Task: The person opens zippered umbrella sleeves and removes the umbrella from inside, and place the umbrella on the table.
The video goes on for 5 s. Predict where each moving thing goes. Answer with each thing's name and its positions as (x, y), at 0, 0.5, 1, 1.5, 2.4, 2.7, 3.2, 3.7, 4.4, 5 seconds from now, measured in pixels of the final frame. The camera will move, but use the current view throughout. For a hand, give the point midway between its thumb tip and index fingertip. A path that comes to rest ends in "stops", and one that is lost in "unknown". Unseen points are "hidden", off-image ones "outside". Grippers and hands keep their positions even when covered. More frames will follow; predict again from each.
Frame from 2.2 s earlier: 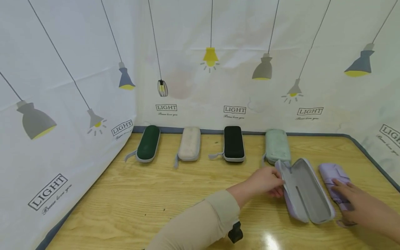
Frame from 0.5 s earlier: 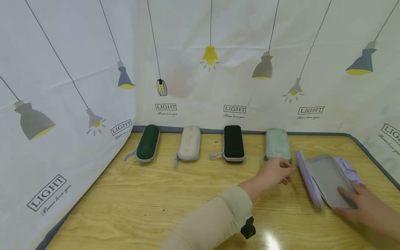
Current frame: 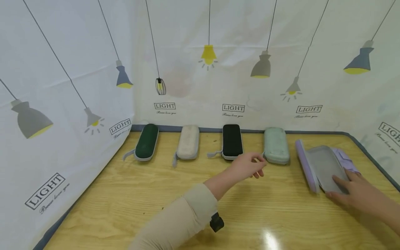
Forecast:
purple zippered case: (321, 168) (319, 157) (316, 149) (316, 144) stops
purple folded umbrella: (347, 164) (342, 154) (340, 149) (338, 145) (341, 143) (340, 142) (344, 148) stops
mint green zippered case: (276, 145) (276, 145) (276, 145) (276, 145) (276, 145) (276, 145) (276, 145) (276, 145) (275, 145) (273, 153)
left hand: (264, 162) (238, 166) (221, 171) (217, 172) (214, 172) (214, 171) (218, 163) (227, 161) (233, 166) (240, 171)
right hand: (324, 182) (320, 174) (317, 165) (315, 161) (320, 159) (318, 160) (307, 148) (281, 154) (274, 151) (267, 158)

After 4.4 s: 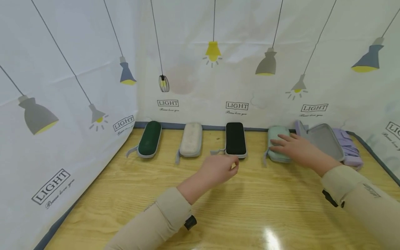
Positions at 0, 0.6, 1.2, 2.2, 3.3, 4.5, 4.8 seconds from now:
mint green zippered case: (279, 144) (276, 151) (272, 162) (257, 181) (253, 193) (263, 193) (268, 191)
left hand: (236, 164) (243, 169) (248, 179) (231, 183) (224, 185) (228, 187) (234, 187)
right hand: (277, 150) (270, 157) (261, 170) (240, 187) (261, 185) (271, 194) (274, 195)

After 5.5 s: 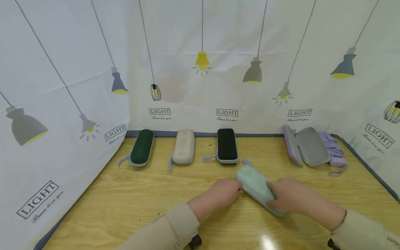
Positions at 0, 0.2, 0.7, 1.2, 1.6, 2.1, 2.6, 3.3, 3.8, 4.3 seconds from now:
mint green zippered case: (261, 190) (259, 187) (255, 184) (251, 184) (249, 185) (252, 188) (256, 188) (262, 181) stops
left hand: (239, 190) (242, 191) (242, 195) (233, 193) (230, 192) (227, 191) (226, 190) (231, 187) (234, 187) (235, 186)
right hand: (263, 191) (261, 189) (255, 193) (254, 184) (248, 176) (250, 183) (257, 179) (263, 181) stops

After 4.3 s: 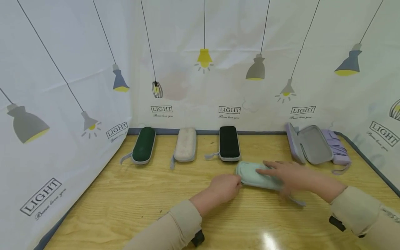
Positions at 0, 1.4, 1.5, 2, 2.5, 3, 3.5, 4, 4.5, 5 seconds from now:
mint green zippered case: (263, 177) (263, 178) (262, 178) (262, 178) (263, 178) (262, 179) (265, 184) (265, 182) (272, 179) (266, 179)
left hand: (237, 184) (250, 190) (249, 190) (244, 188) (249, 190) (246, 194) (247, 188) (246, 179) (246, 170) (245, 171)
right hand: (264, 180) (265, 184) (264, 185) (261, 184) (267, 171) (261, 170) (269, 186) (273, 184) (282, 187) (271, 192)

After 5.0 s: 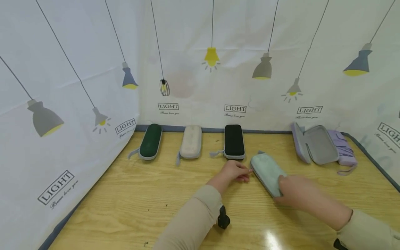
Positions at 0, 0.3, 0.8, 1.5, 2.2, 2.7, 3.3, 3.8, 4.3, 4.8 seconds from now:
light blue folded umbrella: hidden hidden hidden (263, 178) (264, 177) (263, 176) (263, 175) (260, 171) (260, 166) (269, 160)
left hand: (249, 169) (249, 171) (250, 171) (250, 171) (250, 172) (250, 171) (250, 177) (251, 181) (252, 169) (251, 165)
right hand: (275, 190) (266, 191) (261, 178) (265, 179) (261, 179) (259, 178) (258, 175) (259, 171) (261, 164) (274, 159)

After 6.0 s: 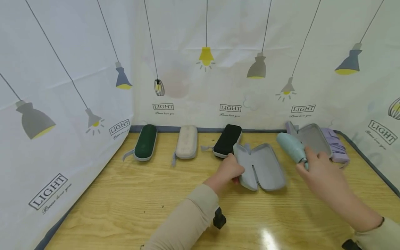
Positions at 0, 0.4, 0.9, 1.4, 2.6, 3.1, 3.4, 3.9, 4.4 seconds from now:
mint green zippered case: (259, 167) (250, 166) (251, 165) (253, 165) (252, 165) (252, 165) (252, 165) (254, 167) (255, 160)
light blue folded umbrella: (294, 150) (285, 157) (280, 164) stops
black zippered case: (227, 141) (227, 140) (228, 140) (228, 140) (224, 141) (215, 146) stops
left hand: (233, 159) (225, 159) (229, 160) (230, 152) (222, 148) (217, 150) (216, 153) (239, 174) (234, 170)
right hand: (298, 154) (286, 160) (276, 168) (275, 172) (267, 175) (267, 175) (269, 176) (272, 179) (272, 172)

